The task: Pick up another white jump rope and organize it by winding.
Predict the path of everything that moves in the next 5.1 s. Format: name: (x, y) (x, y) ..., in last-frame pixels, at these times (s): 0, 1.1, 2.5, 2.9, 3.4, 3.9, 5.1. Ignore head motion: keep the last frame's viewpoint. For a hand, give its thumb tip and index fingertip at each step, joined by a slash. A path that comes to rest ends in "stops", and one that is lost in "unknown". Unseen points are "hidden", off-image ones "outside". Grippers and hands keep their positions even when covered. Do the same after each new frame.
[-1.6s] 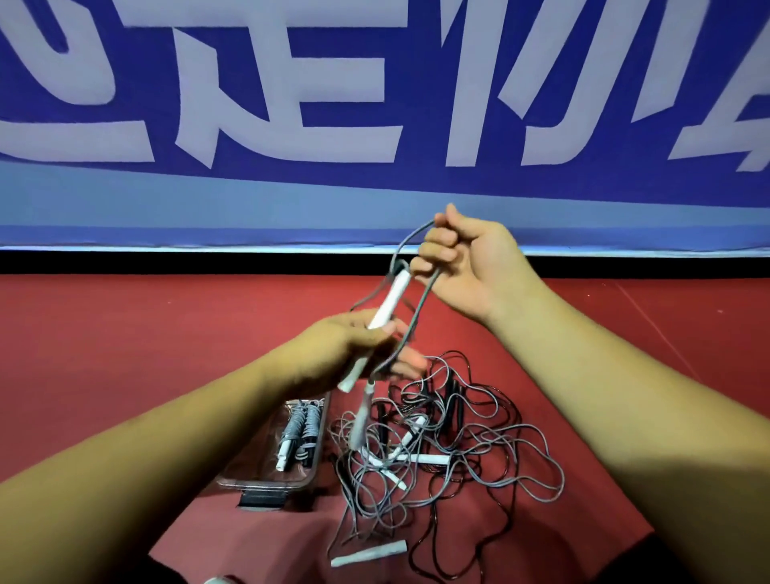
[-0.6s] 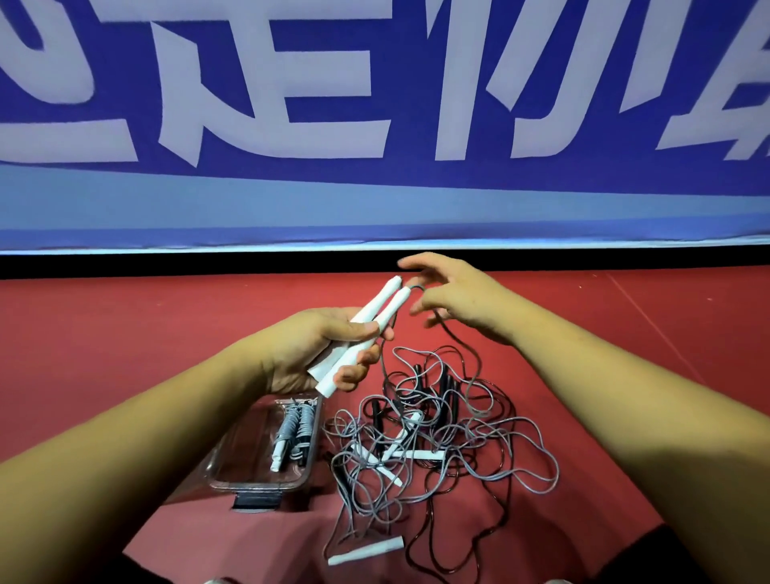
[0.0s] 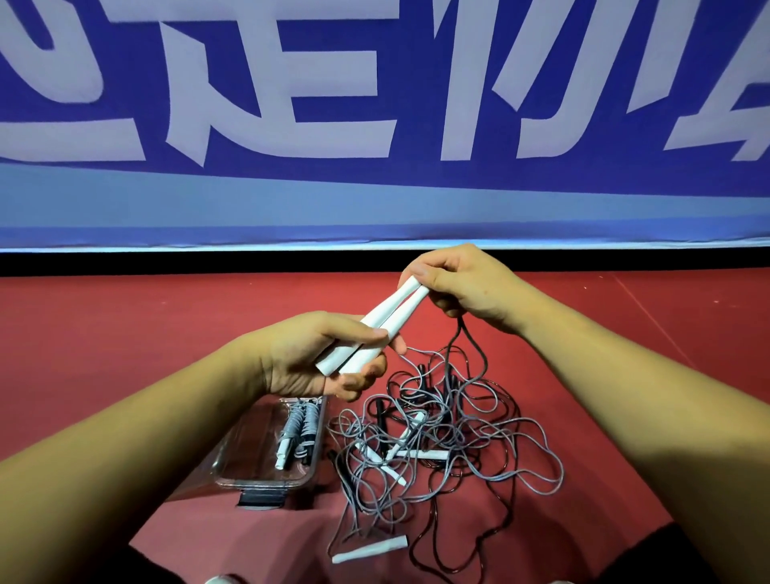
white-handled jump rope with gray cord: (375, 325) (288, 258) (333, 334) (371, 321) (261, 263) (296, 343) (315, 291)
left hand: (389, 341)/(404, 355) (295, 236)/(318, 234) (335, 366)/(321, 358) (384, 359)/(366, 348) (274, 284)/(272, 281) (282, 356)/(278, 352) (324, 311)/(316, 297)
right hand: (410, 266)/(401, 288) (340, 331)/(329, 356) (429, 288)/(435, 302) (425, 281)/(423, 297) (368, 333)/(361, 349) (354, 313)/(353, 330) (379, 343)/(379, 363)

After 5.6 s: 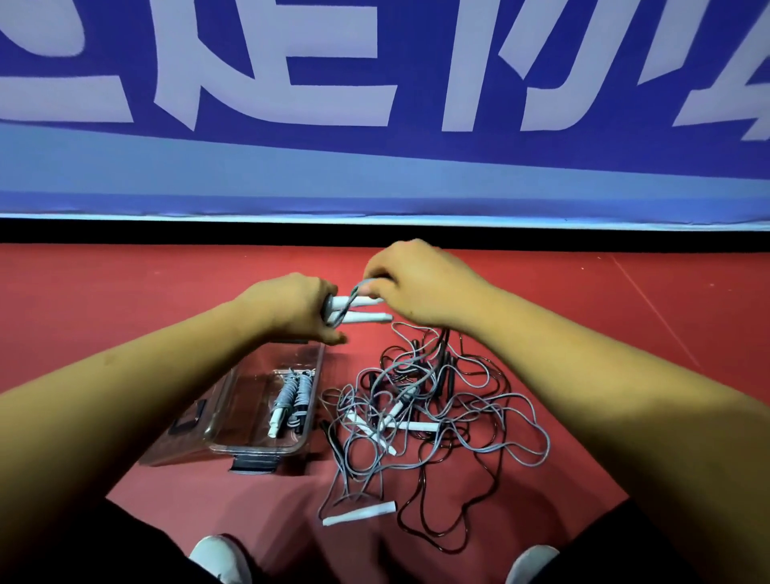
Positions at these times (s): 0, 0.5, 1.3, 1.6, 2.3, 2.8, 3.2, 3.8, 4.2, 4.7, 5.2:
white-handled jump rope with gray cord: (333, 311) (372, 315) (283, 258) (312, 301) (377, 292) (315, 249) (306, 288) (340, 310) (316, 263) (307, 301) (334, 328)
left hand: (343, 336)/(324, 316) (380, 341)/(378, 310) (282, 280)/(279, 262) (308, 325)/(308, 305) (399, 314)/(402, 260) (333, 266)/(322, 249) (300, 308)/(304, 285) (353, 334)/(333, 321) (344, 276)/(339, 262) (304, 316)/(308, 300) (356, 351)/(329, 344)
right hand: (357, 284)/(370, 299) (391, 274)/(390, 279) (351, 321)/(351, 326) (344, 273)/(350, 286) (419, 282)/(415, 291) (355, 300)/(367, 300) (335, 293)/(348, 304) (366, 278)/(371, 281) (362, 294)/(359, 310) (342, 323)/(356, 328) (351, 296)/(364, 299)

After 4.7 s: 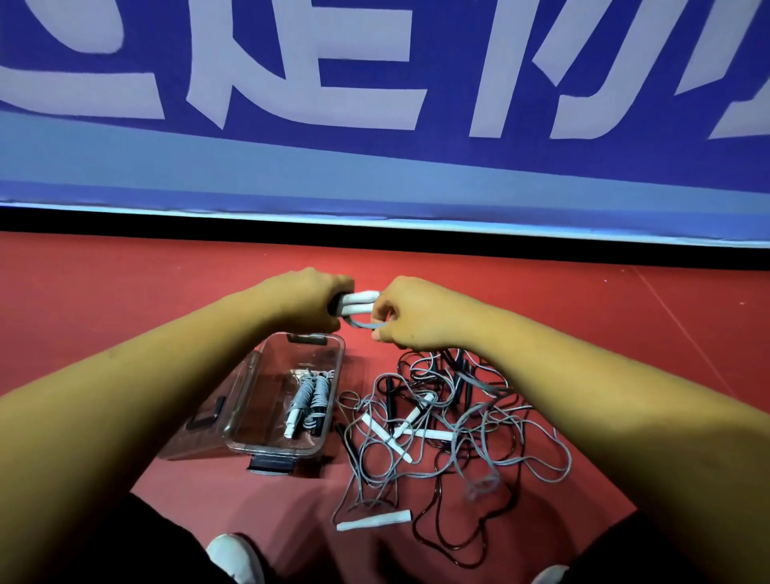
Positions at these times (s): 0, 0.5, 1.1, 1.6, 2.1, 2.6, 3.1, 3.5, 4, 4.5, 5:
white-handled jump rope with gray cord: (339, 305) (368, 334) (351, 273) (313, 268) (375, 322) (357, 277) (324, 283) (374, 332) (367, 291) (338, 283) (373, 329)
left hand: (335, 319)/(339, 304) (390, 358)/(362, 349) (375, 287)/(386, 268) (317, 287)/(313, 264) (406, 345)/(372, 340) (385, 291)/(376, 280) (327, 300)/(323, 287) (405, 364)/(363, 348) (402, 298)/(412, 263) (360, 301)/(356, 283) (404, 361)/(357, 341)
right hand: (376, 329)/(389, 335) (387, 301)/(398, 306) (387, 309)/(384, 320) (377, 308)/(374, 321) (397, 268)/(397, 266) (387, 304)/(381, 324) (358, 294)/(366, 308) (398, 274)/(397, 277) (404, 304)/(405, 320) (377, 319)/(387, 330) (387, 314)/(396, 306)

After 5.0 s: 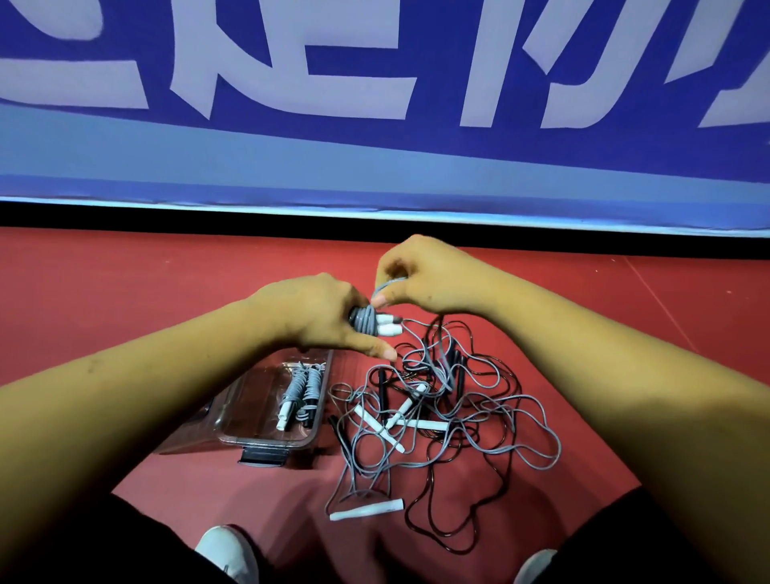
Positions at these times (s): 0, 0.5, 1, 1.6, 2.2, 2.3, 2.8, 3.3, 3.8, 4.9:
white-handled jump rope with gray cord: (359, 319) (352, 267) (305, 256) (365, 297) (353, 256) (350, 252) (346, 276) (340, 264) (340, 239) (340, 261)
left hand: (389, 350)/(343, 331) (398, 277)/(387, 275) (330, 274)/(326, 257) (407, 317)/(367, 314) (388, 258)/(389, 254) (386, 255)/(383, 249) (352, 294)/(338, 281) (363, 291)/(338, 266) (376, 237)/(388, 215) (371, 229)/(363, 205)
right hand: (372, 304)/(381, 295) (389, 272)/(387, 282) (366, 306)/(373, 309) (379, 257)/(392, 273) (386, 267)/(385, 294) (386, 267)/(388, 294) (373, 281)/(387, 288) (370, 247)/(368, 265) (374, 231)/(391, 234) (386, 239)/(385, 247)

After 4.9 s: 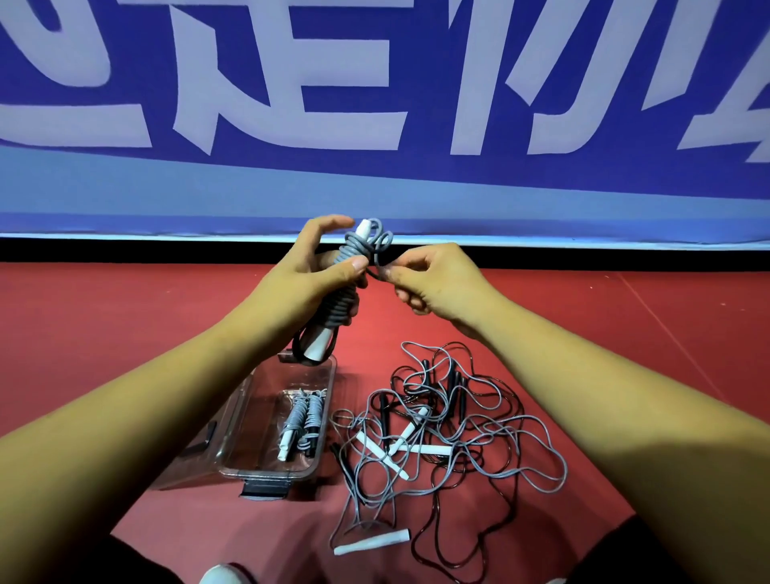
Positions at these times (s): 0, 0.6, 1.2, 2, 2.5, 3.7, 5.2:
white-handled jump rope with gray cord: (339, 293) (318, 282) (285, 252) (344, 291) (337, 304) (338, 297) (324, 302)
left hand: (369, 263)/(360, 239) (355, 252)/(354, 243) (300, 268)/(299, 255) (391, 299)/(371, 293) (362, 244)/(371, 253) (350, 211)/(393, 215) (344, 230)/(379, 243)
right hand: (383, 270)/(383, 277) (370, 255)/(373, 285) (353, 288)/(379, 309) (382, 271)/(397, 284) (380, 251)/(377, 264) (404, 213)/(399, 225) (378, 232)/(368, 234)

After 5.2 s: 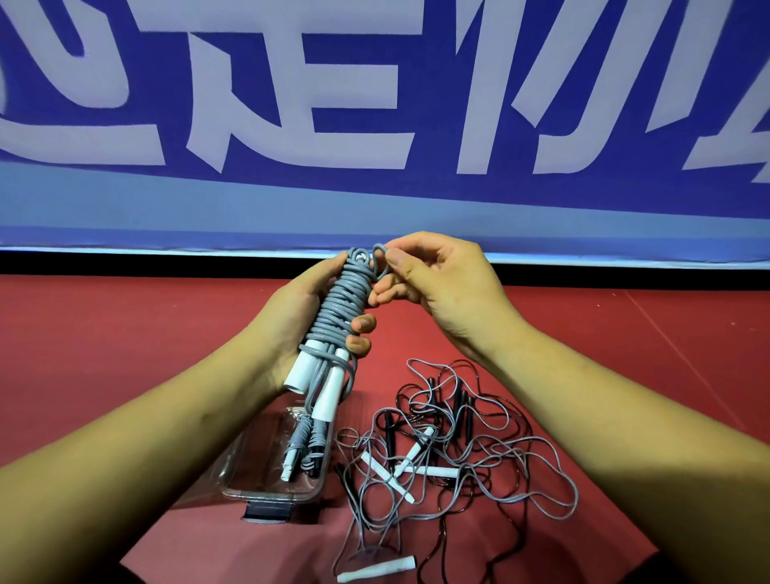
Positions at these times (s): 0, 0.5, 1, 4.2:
white-handled jump rope with gray cord: (336, 325) (342, 323) (344, 327) (329, 352)
left hand: (356, 253)/(391, 266) (362, 248)/(379, 278) (372, 254)/(393, 282) (366, 258)/(396, 316)
right hand: (390, 256)/(380, 257) (387, 265)/(381, 259) (393, 265)/(385, 265) (372, 273)/(383, 277)

